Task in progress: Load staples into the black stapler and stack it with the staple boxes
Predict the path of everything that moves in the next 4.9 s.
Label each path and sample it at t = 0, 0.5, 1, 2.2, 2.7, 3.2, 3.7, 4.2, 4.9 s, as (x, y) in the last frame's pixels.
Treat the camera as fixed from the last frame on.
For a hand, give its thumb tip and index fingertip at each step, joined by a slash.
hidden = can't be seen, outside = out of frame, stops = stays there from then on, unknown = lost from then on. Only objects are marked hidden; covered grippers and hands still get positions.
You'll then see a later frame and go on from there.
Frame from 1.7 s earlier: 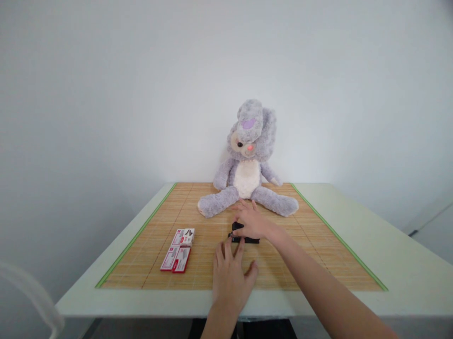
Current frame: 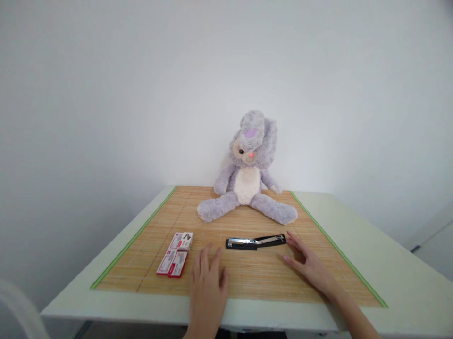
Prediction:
red and white staple box with a staple picture: (178, 264) (184, 263) (241, 274) (247, 274) (245, 274) (233, 273) (245, 275) stops
left hand: (219, 267)/(219, 249) (187, 274)/(189, 259) (236, 286)/(247, 264) (234, 285)/(233, 270) (234, 285)/(233, 270) (234, 287)/(234, 269) (235, 285)/(232, 270) (241, 290)/(239, 272) (246, 291)/(243, 272)
right hand: (286, 256)/(290, 233) (294, 272)/(298, 249) (282, 279)/(278, 273) (258, 284)/(254, 268) (249, 272)/(245, 272) (237, 273)/(236, 276) (255, 268)/(252, 273) (260, 284)/(254, 272) (253, 286)/(249, 272)

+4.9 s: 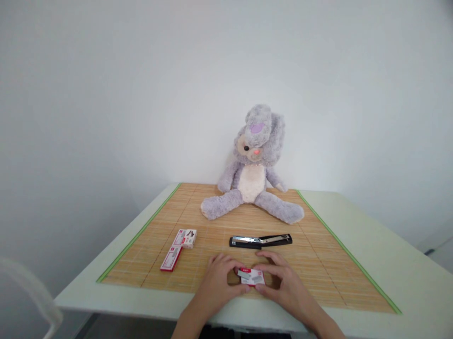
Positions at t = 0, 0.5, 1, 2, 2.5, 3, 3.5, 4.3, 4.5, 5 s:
black stapler: (260, 241) (260, 241) (260, 241) (260, 255) (262, 254) (261, 255) (260, 257) (262, 255) (263, 255) (257, 256)
strip of silver staples: (246, 274) (242, 273) (242, 273) (243, 257) (241, 254) stops
left hand: (250, 291)/(247, 271) (246, 289)/(244, 271) (233, 251)/(228, 233) (237, 267)/(237, 254) (237, 268)/(237, 253) unknown
right hand: (258, 286)/(253, 271) (261, 283)/(264, 279) (261, 285)/(258, 261) (244, 260)/(240, 258) (239, 255)/(236, 255) (241, 257)/(235, 252) (252, 263)/(248, 259) (291, 255)/(286, 247) (292, 258)/(288, 248) (276, 247)/(273, 239)

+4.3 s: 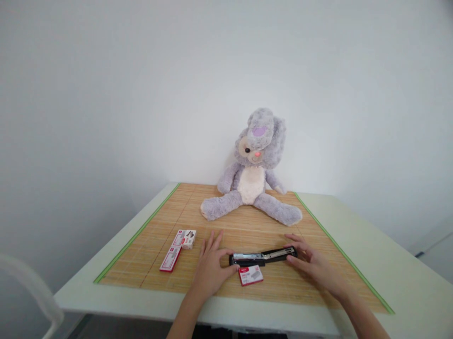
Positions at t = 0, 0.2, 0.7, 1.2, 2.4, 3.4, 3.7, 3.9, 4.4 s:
black stapler: (262, 257) (262, 258) (257, 258) (250, 258) (265, 252) (263, 257) (262, 259) (260, 259) (258, 260)
red and white staple box with a staple picture: (251, 275) (251, 275) (251, 275) (251, 275) (251, 277) (237, 267) (240, 268) (243, 269) (247, 269)
left hand: (236, 269)/(236, 257) (236, 269)/(235, 257) (236, 269)/(236, 257) (237, 270)/(236, 256) (248, 286)/(243, 271) (237, 287)/(237, 256) (240, 289)/(239, 259) (243, 289)/(243, 260) (250, 292)/(248, 260)
right hand: (290, 258)/(285, 249) (291, 261)/(287, 250) (276, 250)/(273, 242) (253, 252)/(252, 244) (273, 263)/(280, 265) (269, 283)/(265, 253) (269, 284)/(266, 265) (265, 285)/(265, 268) (261, 286)/(262, 270)

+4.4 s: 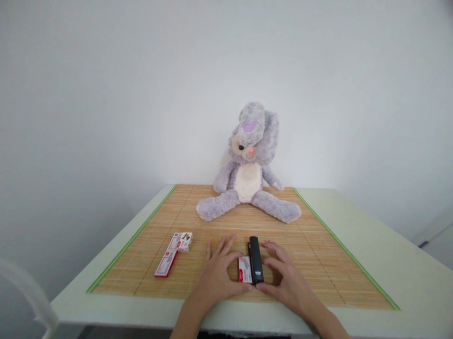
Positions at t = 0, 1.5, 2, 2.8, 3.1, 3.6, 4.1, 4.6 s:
red staple box with white label: (175, 241) (174, 242) (174, 234) (240, 270) (240, 271) (245, 269) stops
left hand: (248, 294)/(246, 260) (176, 250)/(168, 236) (181, 241)/(171, 242) (246, 286)/(233, 268) (239, 295)/(233, 257) (246, 291)/(242, 260) (246, 300)/(237, 247) (172, 270)/(166, 243)
right hand: (260, 287)/(261, 270) (262, 288)/(263, 243) (262, 286)/(263, 243) (263, 286)/(262, 244) (263, 289)/(260, 260) (264, 287)/(267, 275) (265, 287)/(267, 268) (263, 287)/(261, 251)

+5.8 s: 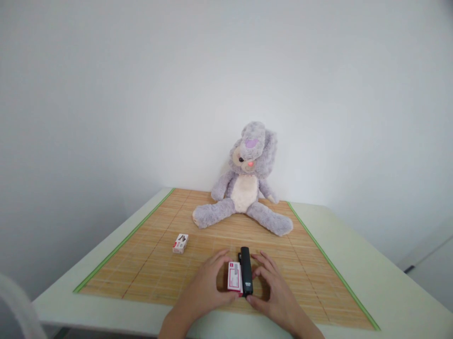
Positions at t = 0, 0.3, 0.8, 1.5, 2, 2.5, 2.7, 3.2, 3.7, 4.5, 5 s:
small white box with black picture: (180, 243) (180, 243) (180, 243) (180, 242) (191, 256) (223, 253) (230, 254) (235, 255) (234, 254) (235, 256) (239, 255)
left hand: (235, 297)/(234, 264) (238, 297)/(238, 265) (236, 307)/(235, 269) (180, 253)/(179, 232) (191, 255)/(191, 244) (220, 252)/(218, 245) (227, 253)/(227, 246) (231, 255)/(236, 249) (220, 276)/(227, 257) (240, 281)/(234, 257) (244, 284)/(243, 257)
right hand: (252, 299)/(253, 283) (252, 299)/(253, 283) (251, 299)/(253, 283) (251, 302)/(255, 279) (251, 302)/(253, 280) (251, 301)/(253, 277) (250, 302)/(252, 278) (250, 300)/(252, 277) (251, 298)/(253, 261) (241, 303)/(247, 267) (247, 298)/(251, 267)

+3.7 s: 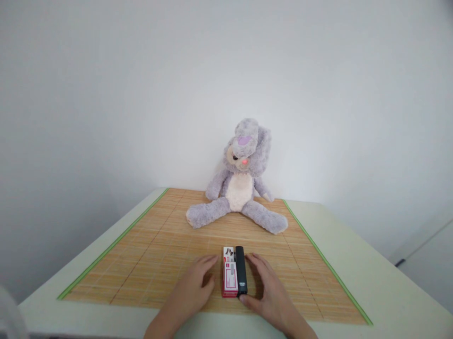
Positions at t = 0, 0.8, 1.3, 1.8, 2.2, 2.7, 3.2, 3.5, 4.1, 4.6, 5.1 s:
black stapler: (241, 269) (241, 272) (246, 271) (287, 272) (301, 270) stops
red staple box with white label: (231, 277) (231, 277) (236, 278) (279, 277) (295, 275) stops
small white box with black picture: (229, 253) (229, 255) (234, 255) (270, 255) (284, 254) stops
left hand: (214, 277)/(222, 257) (234, 281)/(229, 257) (238, 284)/(238, 256) (296, 306)/(281, 261) (315, 306)/(298, 261) (284, 276)/(278, 253) (289, 284)/(285, 256) (289, 283)/(286, 256) (260, 279)/(256, 252) (230, 271)/(218, 246) (230, 271)/(216, 245)
right hand: (246, 298)/(248, 260) (236, 304)/(242, 266) (242, 298)/(246, 266) (290, 301)/(285, 269) (306, 296)/(298, 268) (303, 292)/(301, 266) (303, 292)/(300, 266) (304, 292)/(300, 267) (308, 289)/(317, 259) (247, 290)/(247, 261) (237, 273)/(246, 250)

